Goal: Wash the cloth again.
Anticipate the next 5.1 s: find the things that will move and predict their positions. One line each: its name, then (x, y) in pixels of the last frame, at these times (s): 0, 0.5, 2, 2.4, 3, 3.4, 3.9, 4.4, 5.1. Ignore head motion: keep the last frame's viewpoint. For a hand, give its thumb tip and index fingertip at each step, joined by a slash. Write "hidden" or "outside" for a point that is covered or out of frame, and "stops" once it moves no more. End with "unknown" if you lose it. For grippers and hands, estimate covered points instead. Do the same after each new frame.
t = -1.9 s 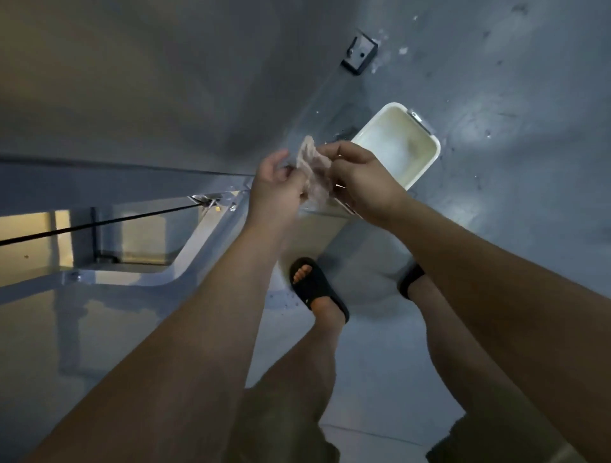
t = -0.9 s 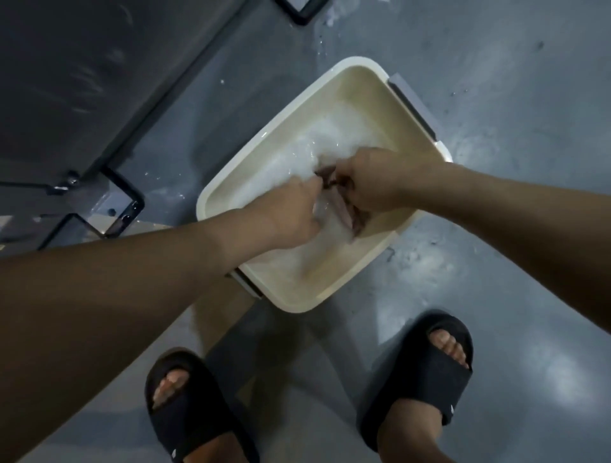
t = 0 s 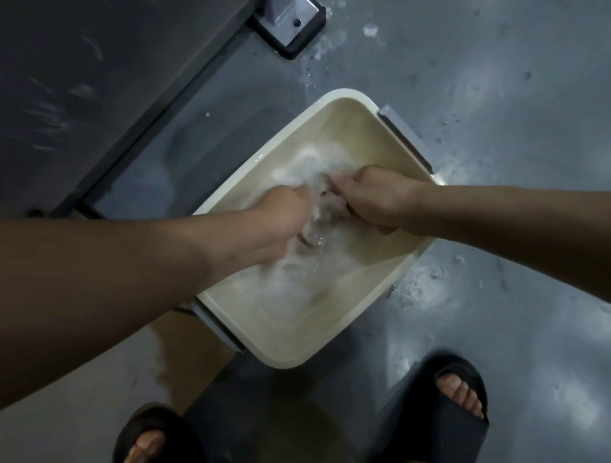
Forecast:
small pale pink cloth: (322, 214) (324, 217) (310, 234) (313, 221) (316, 218) (314, 212) (318, 219) (312, 211) (323, 232)
left hand: (309, 195)/(316, 214) (307, 212)/(317, 219) (293, 205)/(313, 213) (299, 209)/(311, 214) (312, 201)/(312, 212) (299, 200)/(309, 195) (297, 215)/(297, 197) (306, 213)/(290, 197) (297, 190)/(317, 207)
right hand: (328, 179)/(344, 208) (334, 190)/(351, 214) (305, 214)/(310, 251) (326, 205)/(318, 219) (318, 192)/(321, 213) (335, 181)/(339, 188) (320, 179)/(327, 202) (341, 206)/(332, 195) (315, 190)/(308, 222)

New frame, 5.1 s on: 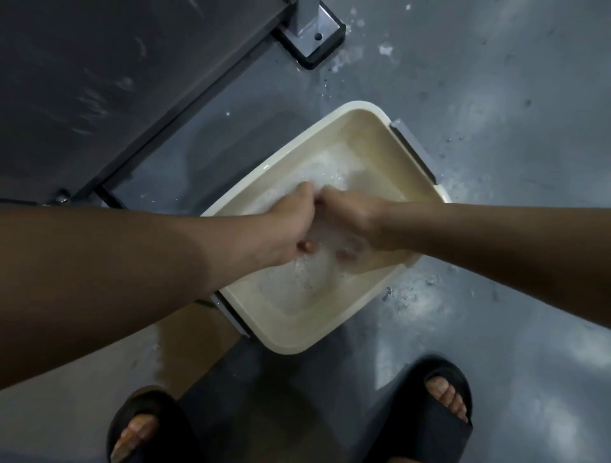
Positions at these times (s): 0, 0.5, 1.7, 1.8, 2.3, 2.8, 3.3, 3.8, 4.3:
small pale pink cloth: (329, 232) (312, 221) (326, 243) (325, 230) (325, 233) (323, 235) (321, 237) (323, 223) (317, 250)
left hand: (308, 191)/(326, 208) (313, 202)/(320, 207) (313, 222)/(328, 229) (310, 227)/(323, 225) (320, 216)/(321, 212) (302, 222)/(295, 200) (323, 231)/(327, 220) (318, 215)/(331, 217) (315, 235)/(339, 236)
right hand: (325, 192)/(315, 221) (317, 185)/(325, 224) (313, 220)/(324, 247) (318, 187)/(324, 233) (329, 174)/(340, 212) (357, 234)/(354, 243) (318, 200)/(336, 239) (341, 194)/(347, 202) (307, 207)/(317, 244)

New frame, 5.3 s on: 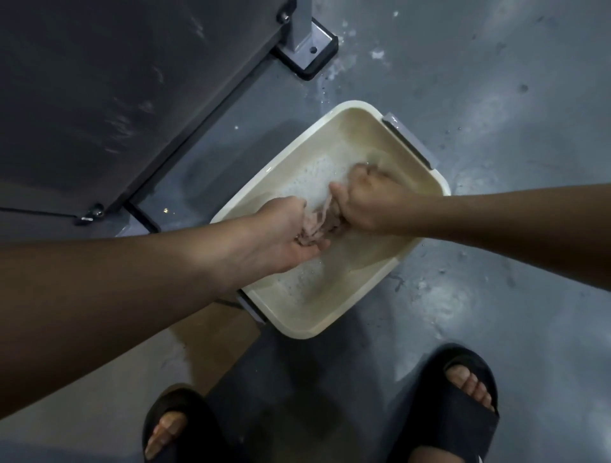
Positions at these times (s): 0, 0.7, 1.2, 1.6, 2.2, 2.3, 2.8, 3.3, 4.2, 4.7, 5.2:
small pale pink cloth: (320, 221) (321, 251) (322, 220) (347, 206) (315, 195) (320, 203) (335, 216) (334, 202) (341, 219) (337, 189) (354, 221)
left hand: (305, 211)/(325, 214) (335, 228)/(340, 224) (316, 228)/(323, 214) (337, 237)/(326, 236) (340, 225)/(337, 214) (340, 235)/(332, 221) (322, 236)/(316, 236) (334, 207)/(308, 212) (324, 218)/(327, 224) (334, 225)/(334, 219) (365, 265)/(344, 237)
right hand: (344, 186)/(349, 189) (303, 200)/(318, 233) (315, 159)/(336, 198) (351, 174)/(360, 192) (369, 198)/(339, 200) (360, 197)/(328, 177) (338, 208)/(358, 212) (343, 225)/(350, 220) (343, 223)/(355, 230) (353, 199)/(344, 187) (355, 214)/(378, 218)

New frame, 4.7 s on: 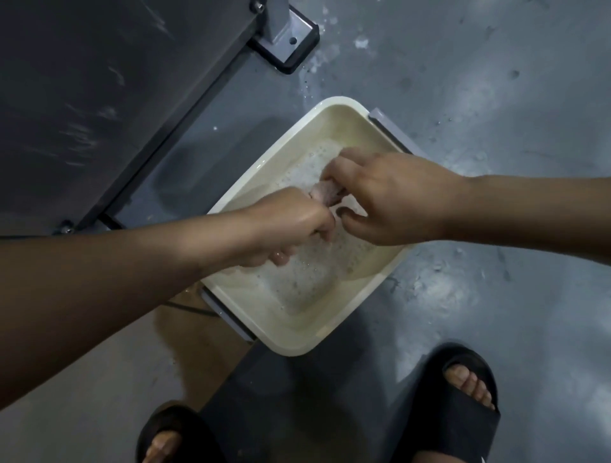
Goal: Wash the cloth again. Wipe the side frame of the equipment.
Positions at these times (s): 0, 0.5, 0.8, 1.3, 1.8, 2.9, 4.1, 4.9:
small pale pink cloth: (325, 194) (344, 229) (332, 225) hidden hidden hidden (359, 238) hidden
left hand: (323, 232)/(322, 227) (357, 275)/(333, 249) (317, 231)/(315, 245) (321, 211)/(309, 222) (332, 254)/(300, 222) (297, 219)/(294, 227) (397, 213)/(297, 238) unknown
right hand: (341, 204)/(332, 190) (344, 221)/(369, 224) (338, 230)/(347, 238) (333, 256)/(347, 246) (343, 202)/(303, 175) (327, 243)/(336, 249) (391, 165)/(382, 149) unknown

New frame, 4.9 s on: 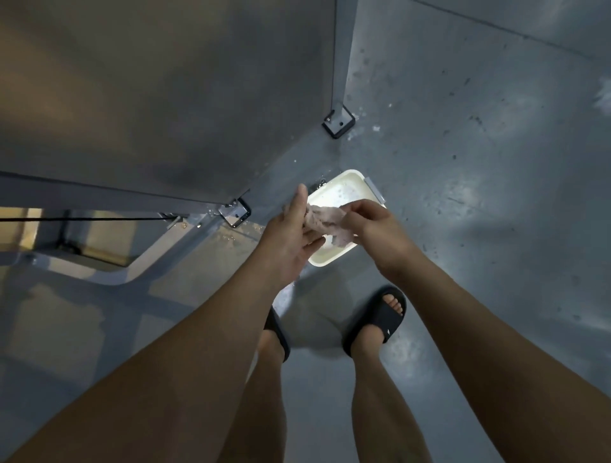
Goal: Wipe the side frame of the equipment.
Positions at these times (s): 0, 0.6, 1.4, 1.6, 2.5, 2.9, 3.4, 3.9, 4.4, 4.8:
small pale pink cloth: (327, 223) (299, 247) (233, 249) (204, 288) hidden hidden hidden hidden hidden outside
left hand: (308, 194)/(324, 214) (288, 236)/(297, 250) (199, 268)/(208, 247) (161, 271)/(154, 286) unknown
right hand: (338, 219)/(337, 219) (314, 238)/(306, 239) (269, 271)/(251, 235) (241, 277)/(244, 305) unknown

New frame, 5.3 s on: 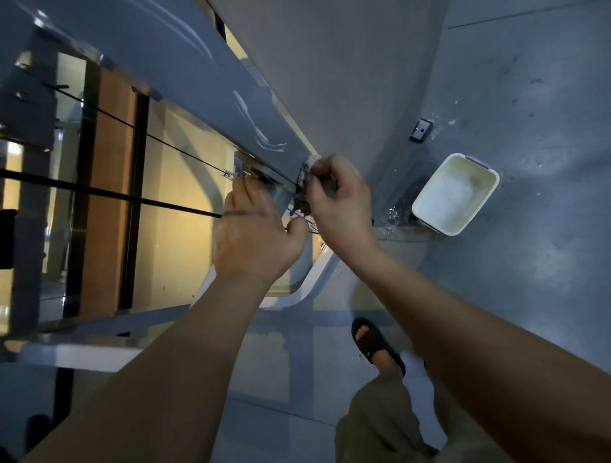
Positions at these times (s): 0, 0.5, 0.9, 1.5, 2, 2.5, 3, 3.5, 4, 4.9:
small pale pink cloth: (304, 183) (331, 196) (348, 199) (311, 190) (304, 183) (312, 192) (320, 180) (315, 181) (304, 172) (272, 148)
right hand: (315, 179)/(318, 184) (338, 182)/(338, 176) (361, 186)/(355, 175) (312, 179)/(313, 178) (307, 170)/(308, 171) (318, 172)/(325, 179) (324, 194)/(326, 165) (315, 180)/(316, 174) (303, 161)/(297, 158) (284, 151)/(272, 148)

